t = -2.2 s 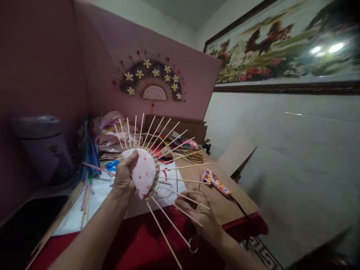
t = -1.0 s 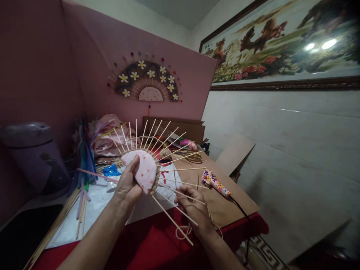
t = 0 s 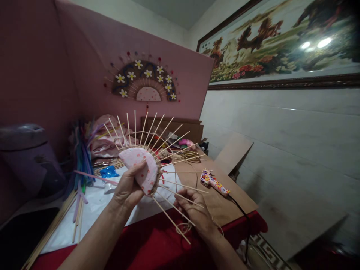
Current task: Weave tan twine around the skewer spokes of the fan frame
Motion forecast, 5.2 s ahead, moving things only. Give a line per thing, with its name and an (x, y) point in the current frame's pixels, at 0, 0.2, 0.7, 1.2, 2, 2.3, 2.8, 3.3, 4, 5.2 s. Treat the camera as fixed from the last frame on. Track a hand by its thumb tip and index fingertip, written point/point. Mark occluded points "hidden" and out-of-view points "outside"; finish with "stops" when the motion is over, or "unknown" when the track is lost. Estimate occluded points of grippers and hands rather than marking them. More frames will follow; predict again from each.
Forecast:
tan twine: (184, 208) (185, 207) (190, 204) (190, 204) (194, 201) (193, 202) (193, 202) (187, 202) stops
floral hot glue gun: (213, 181) (213, 181) (213, 181) (213, 181) (211, 180) (215, 176) (237, 165) (199, 175) stops
left hand: (146, 164)/(146, 158) (146, 164)/(146, 159) (145, 163)/(145, 158) (145, 163)/(145, 158) (145, 162)/(145, 157) (144, 162)/(144, 157) (146, 163)/(147, 158) (153, 164)/(151, 161) stops
right hand: (175, 195)/(177, 197) (177, 195)/(178, 197) (186, 188)/(180, 184) (188, 187)/(186, 186) (210, 184)/(209, 174) (213, 178)/(210, 177) (230, 175)/(222, 175) (192, 184)/(199, 203) (188, 181)/(186, 187) (191, 181)/(200, 203)

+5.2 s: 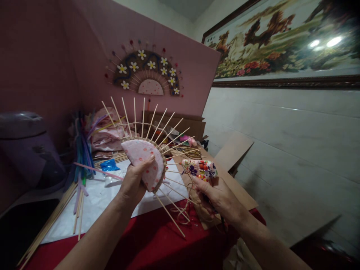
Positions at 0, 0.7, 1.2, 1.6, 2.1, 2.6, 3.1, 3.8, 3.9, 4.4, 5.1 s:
floral hot glue gun: (202, 170) (202, 169) (204, 168) (205, 165) (201, 164) (201, 165) (203, 165) (219, 160) (214, 171) (216, 173) (221, 179)
right hand: (195, 177)/(203, 199) (195, 176)/(205, 200) (196, 175)/(200, 191) (199, 171)/(196, 184) (194, 172)/(195, 184) (194, 172)/(202, 190) (195, 175)/(199, 187) (213, 165)/(217, 168) (212, 174)/(212, 169) (197, 179)/(190, 173) (183, 169)/(185, 175)

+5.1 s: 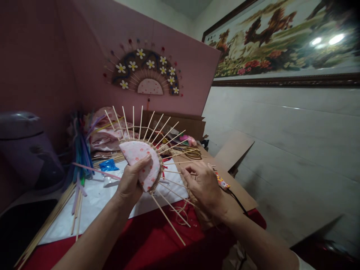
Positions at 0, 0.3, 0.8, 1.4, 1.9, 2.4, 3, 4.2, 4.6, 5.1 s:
right hand: (183, 169)/(184, 175) (183, 170)/(183, 177) (183, 172)/(182, 175) (199, 169)/(199, 176) (202, 172)/(200, 174) (185, 168)/(180, 165) (183, 166)/(180, 167) (181, 165)/(176, 168) (175, 167)/(173, 166) (180, 163)/(178, 164)

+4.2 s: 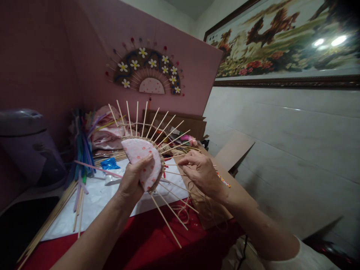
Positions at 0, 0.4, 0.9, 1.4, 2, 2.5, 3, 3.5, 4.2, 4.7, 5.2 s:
right hand: (182, 164)/(177, 167) (176, 166)/(174, 165) (181, 162)/(179, 163) (182, 165)/(178, 166) (179, 166)/(179, 168) (179, 162)/(180, 164) (179, 164)/(179, 163) (180, 164)/(178, 170) (186, 153)/(190, 166) (180, 163)/(179, 167) (179, 158)/(179, 164)

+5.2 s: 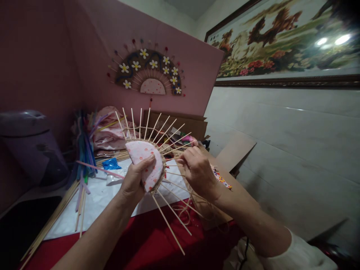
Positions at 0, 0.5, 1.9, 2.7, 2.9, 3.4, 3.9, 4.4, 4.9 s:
pink fan frame with skewer spokes: (154, 158) (148, 158) (143, 157) (149, 160) (150, 162) (153, 165) (151, 163) (143, 159) (145, 159)
tan twine: (191, 195) (192, 195) (188, 190) (188, 193) (190, 193) (190, 195) (190, 193) (186, 188) (187, 191)
left hand: (157, 159)/(157, 157) (150, 156)/(149, 153) (145, 156)/(145, 152) (149, 160)/(151, 156) (151, 160)/(155, 158) (154, 163)/(157, 160) (151, 161)/(154, 157) (142, 156)/(142, 154) (146, 157)/(145, 154)
right hand: (180, 159)/(180, 164) (207, 192)/(203, 195) (177, 167)/(175, 167) (177, 166)/(176, 168) (181, 166)/(178, 162) (178, 172)/(174, 165) (184, 168)/(178, 164) (181, 166)/(181, 169) (178, 174)/(180, 173)

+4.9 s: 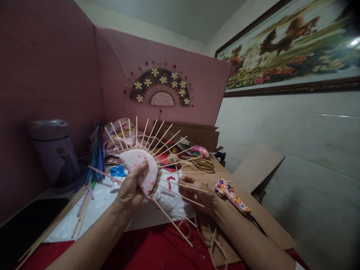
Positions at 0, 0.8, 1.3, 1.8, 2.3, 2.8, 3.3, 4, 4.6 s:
tan twine: (191, 207) (191, 208) (191, 209) (191, 209) (197, 211) (204, 216) (204, 216) (202, 213) (198, 216)
floral hot glue gun: (230, 195) (230, 195) (230, 195) (230, 195) (230, 195) (228, 190) (231, 189) (218, 181) (200, 186)
left hand: (149, 164)/(148, 161) (150, 165)/(151, 162) (149, 164)/(151, 161) (147, 164)/(148, 161) (148, 164)/(148, 162) (149, 164)/(149, 161) (148, 164)/(148, 161) (153, 165)/(152, 163) (156, 166)/(156, 163)
right hand: (180, 184)/(184, 184) (179, 191)/(180, 188) (179, 191)/(180, 188) (182, 182)/(184, 187) (188, 177)/(188, 179) (221, 194)/(227, 186) (227, 189)/(226, 194) (215, 195)/(223, 215) (197, 195)/(209, 209)

